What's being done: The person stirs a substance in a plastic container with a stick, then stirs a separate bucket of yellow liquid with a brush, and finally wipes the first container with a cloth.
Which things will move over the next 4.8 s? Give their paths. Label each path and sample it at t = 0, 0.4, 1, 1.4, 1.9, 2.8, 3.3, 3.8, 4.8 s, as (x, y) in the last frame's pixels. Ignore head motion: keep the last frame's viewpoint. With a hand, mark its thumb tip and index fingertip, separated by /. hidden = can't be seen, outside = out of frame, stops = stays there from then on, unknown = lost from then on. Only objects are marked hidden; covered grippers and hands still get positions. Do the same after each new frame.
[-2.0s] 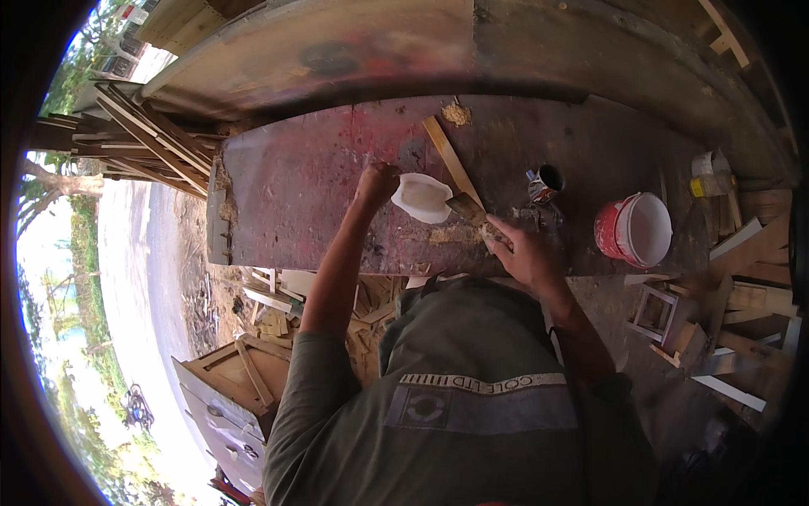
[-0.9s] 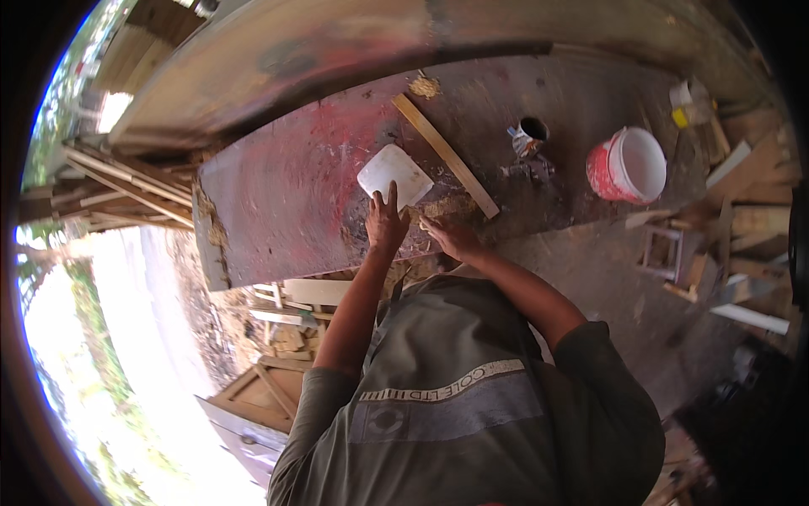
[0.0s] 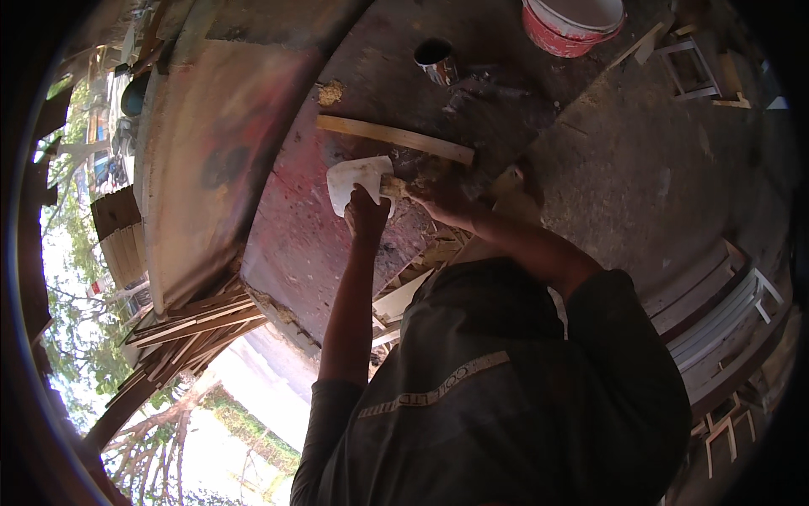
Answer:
white plastic container: (359, 183) (360, 186) (359, 189) (360, 190) (355, 195) (351, 195) (349, 192) (345, 197) (342, 205)
wooden-handled scraper: (398, 187) (397, 208) (393, 173) (396, 180) (397, 208) (387, 203) (384, 212) (367, 187) (354, 198)
left hand: (384, 198)/(354, 183) (383, 202)/(354, 184) (380, 204)/(352, 186) (382, 204)/(355, 186) (376, 208)/(349, 191) (373, 206)/(347, 192) (364, 205)/(349, 196) (354, 206)/(340, 196) (344, 215)/(329, 200)
right hand: (421, 205)/(405, 196) (415, 205)/(399, 194) (423, 188)/(402, 174) (424, 190)/(404, 176) (421, 213)/(402, 195) (402, 220)/(398, 211) (396, 215)/(385, 201) (381, 202)/(379, 194) (365, 209)/(368, 204)

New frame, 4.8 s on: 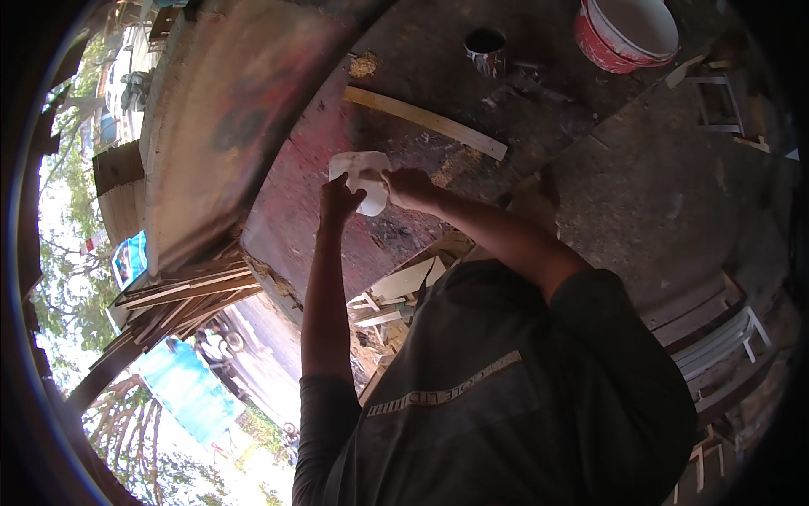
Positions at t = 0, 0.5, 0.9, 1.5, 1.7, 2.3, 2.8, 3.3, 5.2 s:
white plastic container: (360, 181) (360, 184) (361, 190) (357, 200) (386, 204) (378, 199) (377, 203) (380, 201) (401, 202)
wooden-handled scraper: (374, 176) (379, 198) (383, 218) (376, 203) (367, 212) (376, 199) (396, 213) (385, 210) (402, 216)
left hand: (362, 192)/(346, 174) (358, 199)/(342, 179) (354, 204)/(341, 183) (348, 220)/(350, 211) (377, 223)/(382, 217) (415, 222)/(354, 204) (416, 224)/(352, 207) (413, 228)/(351, 206) (390, 222)/(372, 195)
right hand: (384, 188)/(387, 184) (378, 200)/(386, 200) (384, 222)/(391, 215) (403, 221)/(394, 205) (402, 223)/(381, 208) (391, 205)/(390, 203) (396, 206)/(398, 201) (395, 213)/(390, 203) (417, 220)/(415, 215)

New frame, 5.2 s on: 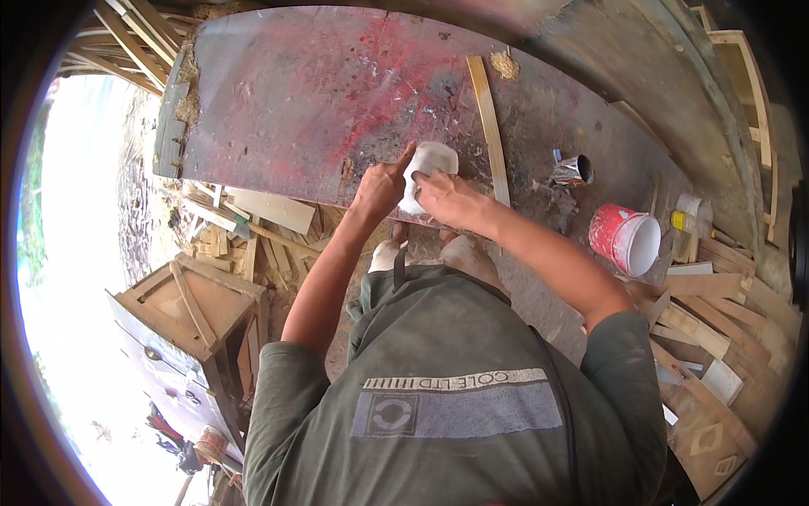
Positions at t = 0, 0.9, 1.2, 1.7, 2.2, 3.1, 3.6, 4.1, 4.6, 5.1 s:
white plastic container: (429, 175) (425, 175) (421, 176) (416, 177) (391, 144) (359, 111) (263, 23) (123, 21) (267, 94) (283, 40)
wooden-handled scraper: (418, 185) (435, 192) (441, 197) (507, 164) (518, 159) hidden hidden hidden hidden hidden
left hand: (398, 176)/(412, 143) (397, 177)/(410, 143) (394, 183)/(396, 151) (404, 149)/(406, 133) (371, 150)/(374, 131) (384, 151)/(398, 118) (340, 314)/(325, 314) (357, 326)/(345, 326) (354, 343)/(337, 348) (364, 342)/(346, 345)
right hand: (430, 202)/(428, 195) (440, 190)/(440, 182) (452, 191)/(460, 189) (531, 171)/(530, 161) (527, 176)/(528, 162) (377, 75)/(377, 71) (275, 34)/outside (161, 55)/outside (274, 104)/(255, 69) (315, 83)/(317, 34)

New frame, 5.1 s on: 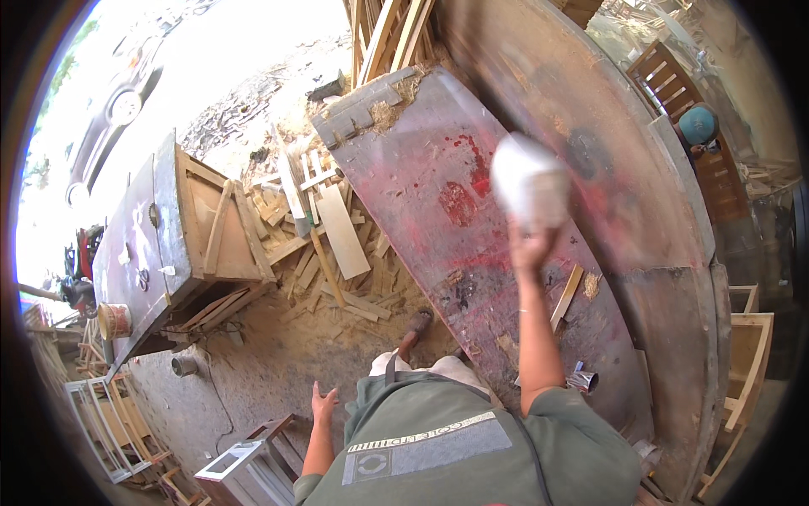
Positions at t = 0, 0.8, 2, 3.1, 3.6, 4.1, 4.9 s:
white plastic container: (530, 181) (549, 198) (557, 211) (536, 263) (548, 292) (557, 333) (523, 231)
left hand: (336, 393)/(316, 382) (334, 388)/(314, 376) (323, 377)/(304, 365) (337, 360)/(320, 346) (476, 228)/(474, 218) (574, 271)/(554, 286) (512, 250)/(529, 221)
right hand: (519, 221)/(551, 202) (533, 233)/(569, 213) (547, 219)/(574, 194) (533, 287)/(548, 261) (592, 294)/(569, 274) (596, 313)/(582, 288) (559, 392)/(565, 382)

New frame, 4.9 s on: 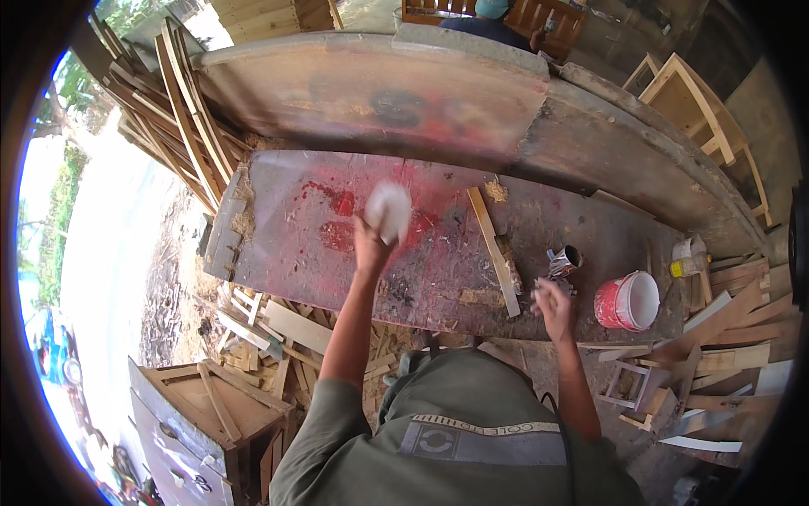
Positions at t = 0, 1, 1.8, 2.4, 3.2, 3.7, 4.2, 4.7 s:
white plastic container: (388, 211) (384, 225) (504, 252) (655, 395) (673, 472) (696, 465) (698, 469) (693, 479)
left hand: (396, 231)/(382, 200) (380, 239)/(373, 213) (445, 237)/(482, 228) (641, 375)/(664, 369) (687, 446)/(691, 445) (718, 430)/(712, 433) (718, 442)/(710, 445) (698, 470)/(696, 475)
right hand: (541, 295)/(540, 282) (528, 347)/(534, 334) (525, 388)/(533, 377) (556, 445)/(564, 438) (545, 485)/(549, 481) (561, 485)/(564, 483) (559, 493)/(561, 493) outside

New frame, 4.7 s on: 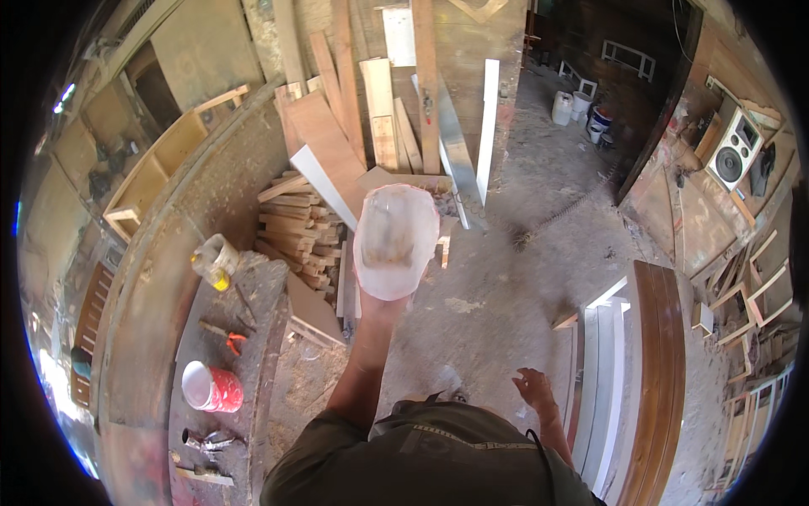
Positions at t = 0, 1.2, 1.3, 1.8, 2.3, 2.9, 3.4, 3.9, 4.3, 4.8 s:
white plastic container: (396, 240) (602, 155) (607, 151) (603, 126) (599, 101) (591, 89) (560, 73) (561, 83) (574, 78) (567, 74)
orange cloth: hidden (605, 113) (605, 113) (605, 113) (605, 113) (605, 113) (605, 113) (605, 113) (608, 118) (609, 90)
left hand: (365, 249)/(392, 231) (600, 162)/(604, 160) (605, 159)/(608, 154) (596, 131)/(588, 127) (595, 104)/(587, 100) (587, 86)/(581, 88) (562, 70)/(556, 75) (562, 75)/(557, 82) (575, 71)/(571, 78) (571, 68)/(564, 72)
right hand: (513, 380)/(518, 371) (614, 163)/(614, 142) (616, 159)/(615, 139) (613, 128)/(611, 121) (605, 102)/(603, 100) (598, 91)/(596, 95) (611, 133)/(614, 138) (603, 121)/(606, 125) (596, 118)/(597, 121) (615, 89)/(615, 90)

